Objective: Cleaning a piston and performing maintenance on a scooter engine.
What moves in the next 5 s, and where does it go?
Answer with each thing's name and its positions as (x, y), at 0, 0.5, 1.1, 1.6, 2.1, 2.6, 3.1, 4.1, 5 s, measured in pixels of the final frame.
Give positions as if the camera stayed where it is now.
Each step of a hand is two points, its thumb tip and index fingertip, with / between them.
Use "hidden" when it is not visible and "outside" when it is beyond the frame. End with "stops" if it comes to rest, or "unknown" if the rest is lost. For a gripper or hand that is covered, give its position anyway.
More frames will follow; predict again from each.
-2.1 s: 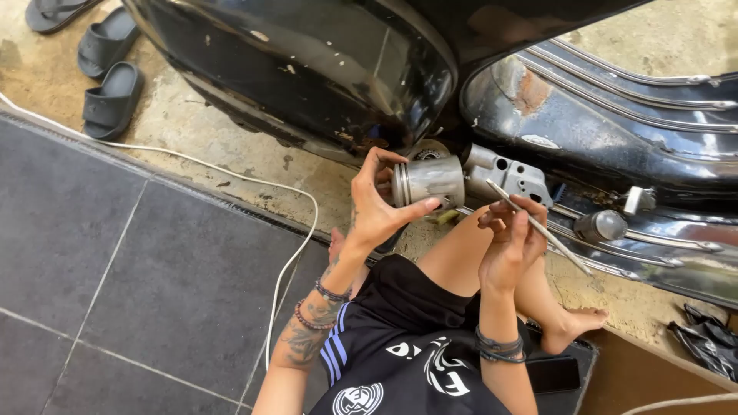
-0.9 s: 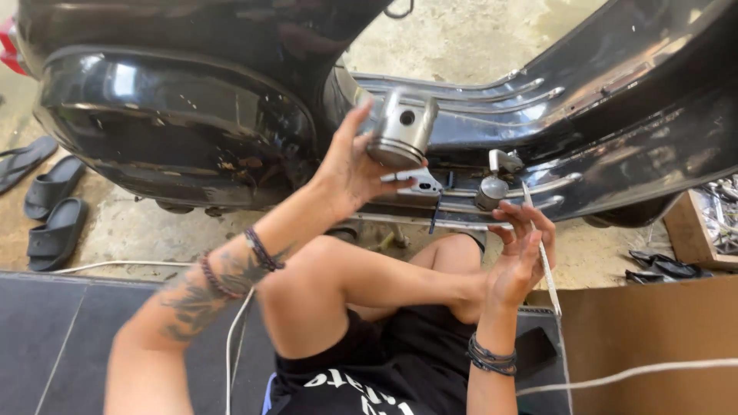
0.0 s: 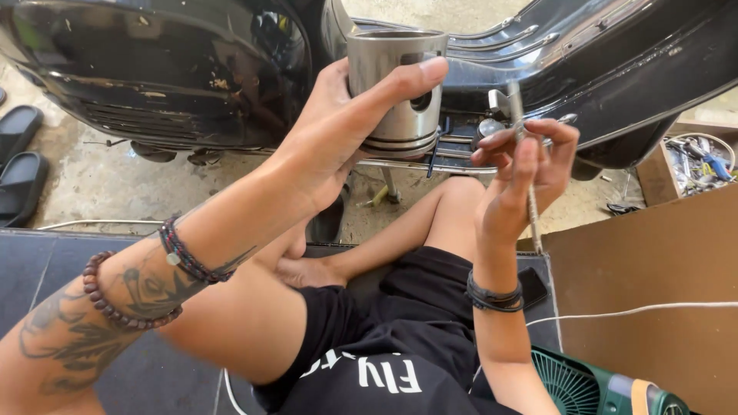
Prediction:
silver metal piston: (395, 95) (429, 60) (498, 9) (440, 1) outside (431, 41) (453, 113) (475, 125) (468, 96)
thin round metal file: (526, 171) (595, 45) outside outside outside outside (467, 129) (475, 117) (455, 40)
blue-handled wire brush: (432, 156) (432, 156) (432, 156) (432, 156) (432, 156) (432, 156) (432, 156) hidden (400, 66)
left hand: (434, 82)/(349, 56) outside/(488, 48) outside/(550, 12) outside/(455, 3) outside (444, 55)/(432, 56) (441, 135)/(450, 105) (465, 143)/(479, 108) (408, 147)/(399, 107)
right hand: (529, 138)/(530, 130) outside outside (531, 44)/(506, 60) (532, 44)/(516, 59) (518, 31)/(512, 47) (454, 163)/(471, 175) (441, 159)/(442, 154) (402, 72)/(401, 75)

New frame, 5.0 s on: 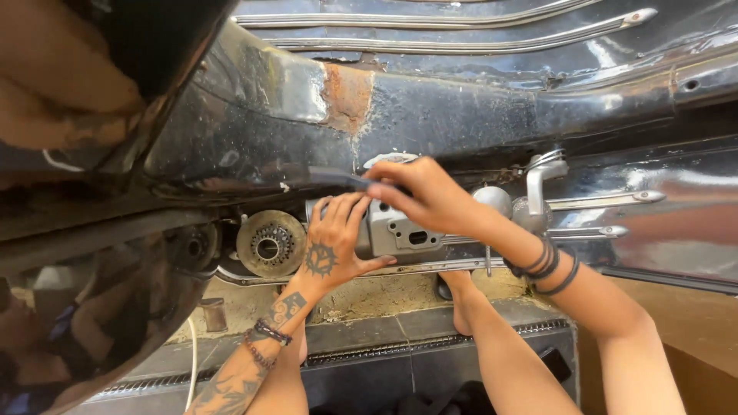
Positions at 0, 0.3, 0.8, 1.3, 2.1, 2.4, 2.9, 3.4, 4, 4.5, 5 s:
blue-handled wire brush: (363, 183) (468, 178) (449, 209) (469, 208) (461, 225) (457, 229) (472, 225) (444, 251) (452, 257) (460, 250) (460, 232)
right hand: (368, 194)/(366, 192) (439, 198)/(447, 193) (379, 249)/(409, 236) (423, 217)/(431, 198) (424, 228)/(417, 220) (420, 232)/(413, 223) (432, 225)/(429, 216) (405, 261)/(395, 255) (415, 268)/(405, 259) (428, 254)/(421, 242) (423, 237)/(418, 227)

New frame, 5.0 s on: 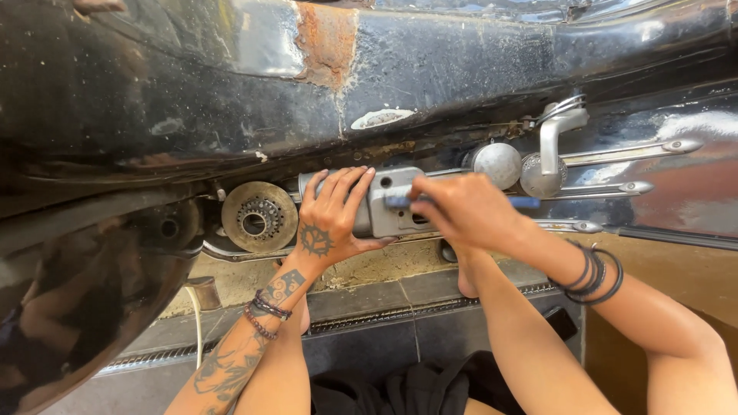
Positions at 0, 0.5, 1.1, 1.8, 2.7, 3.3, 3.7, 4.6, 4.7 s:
blue-handled wire brush: (461, 202) (505, 210) (496, 191) (408, 161) (421, 172) (376, 179) (437, 142) (427, 178) (380, 186)
left hand: (394, 233)/(373, 170) (395, 234)/(374, 170) (376, 246)/(372, 170) (303, 186)/(340, 166) (299, 197)/(340, 167) (323, 180)/(338, 168) (325, 178)/(340, 168) (324, 220)/(340, 199) (362, 226)/(366, 193)
right hand: (421, 206)/(415, 196) (461, 211)/(453, 196) (462, 203)/(457, 182) (354, 212)/(358, 214) (365, 201)/(363, 207) (356, 222)/(356, 225) (403, 164)/(398, 170) (427, 199)/(419, 176) (408, 228)/(382, 185)

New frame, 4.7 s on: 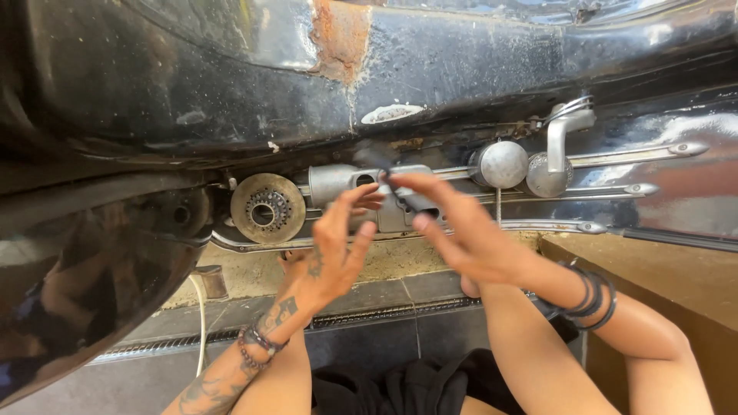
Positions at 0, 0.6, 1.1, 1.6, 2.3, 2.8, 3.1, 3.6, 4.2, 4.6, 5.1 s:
blue-handled wire brush: (392, 179) (307, 217) (309, 225) (311, 233) (302, 257) (265, 244) (293, 236) (282, 250) (393, 209) (476, 191) (478, 188)
left hand: (373, 219)/(377, 187) (311, 214)/(335, 169) (332, 234)/(361, 201) (331, 225)/(356, 194) (329, 244)/(356, 216) (294, 233)/(327, 204) (320, 234)/(351, 210) (310, 254)/(341, 218) (400, 227)/(381, 167) (375, 246)/(366, 174) (373, 236)/(364, 174)
right hand: (418, 221)/(395, 178) (388, 226)/(381, 178) (389, 225)/(382, 178) (388, 223)/(382, 179) (388, 224)/(386, 172) (390, 224)/(388, 172) (389, 225)/(389, 169) (389, 228)/(391, 172) (401, 247)/(417, 182) (489, 193)/(466, 185) (456, 188)/(460, 186)

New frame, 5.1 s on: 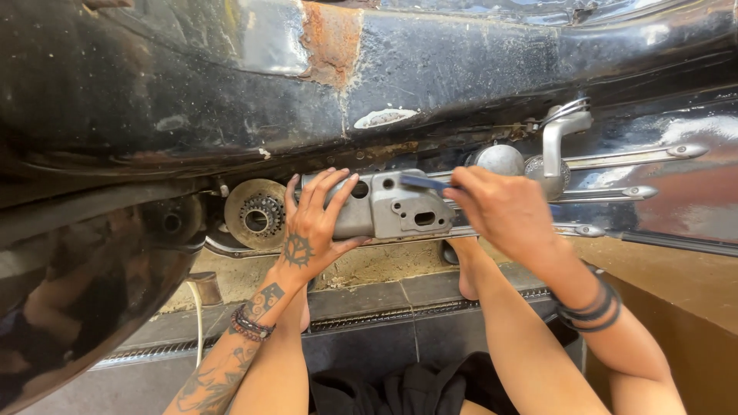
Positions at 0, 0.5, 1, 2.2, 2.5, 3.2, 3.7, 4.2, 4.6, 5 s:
blue-handled wire brush: (473, 191) (493, 199) (453, 231) (553, 196) (430, 219) (393, 197) stops
left hand: (369, 239)/(358, 178) (366, 239)/(357, 179) (366, 237)/(357, 179) (376, 239)/(355, 181) (296, 218)/(292, 218) (314, 226)/(321, 249) (309, 223)/(314, 240) (312, 231)/(316, 239) (313, 231)/(316, 237) (317, 235)/(314, 229)
right hand: (451, 191)/(455, 189) (464, 197)/(468, 190) (426, 234)/(421, 230) (512, 193)/(532, 189) (438, 229)/(420, 203) (401, 208)/(390, 187) stops

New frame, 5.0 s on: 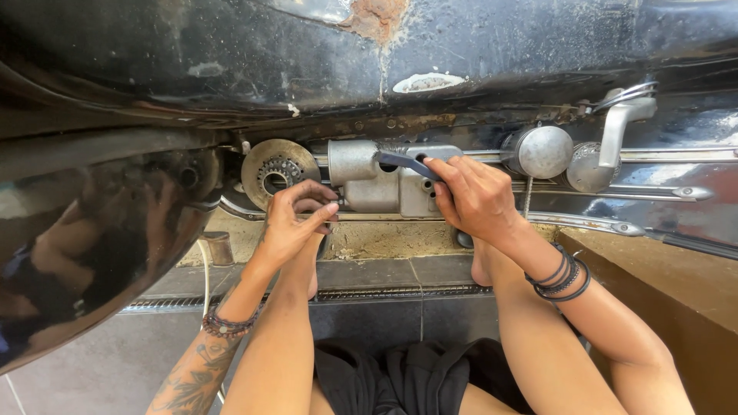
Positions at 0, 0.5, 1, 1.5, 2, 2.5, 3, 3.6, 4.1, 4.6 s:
left hand: (339, 205)/(335, 198) (341, 210)/(337, 199) (340, 204)/(333, 201) (337, 199)/(335, 200) (335, 201)/(336, 206) (334, 195)/(329, 206) (325, 193)/(328, 211) (325, 194)/(329, 220) (335, 209)/(331, 195) (330, 194)/(336, 214)

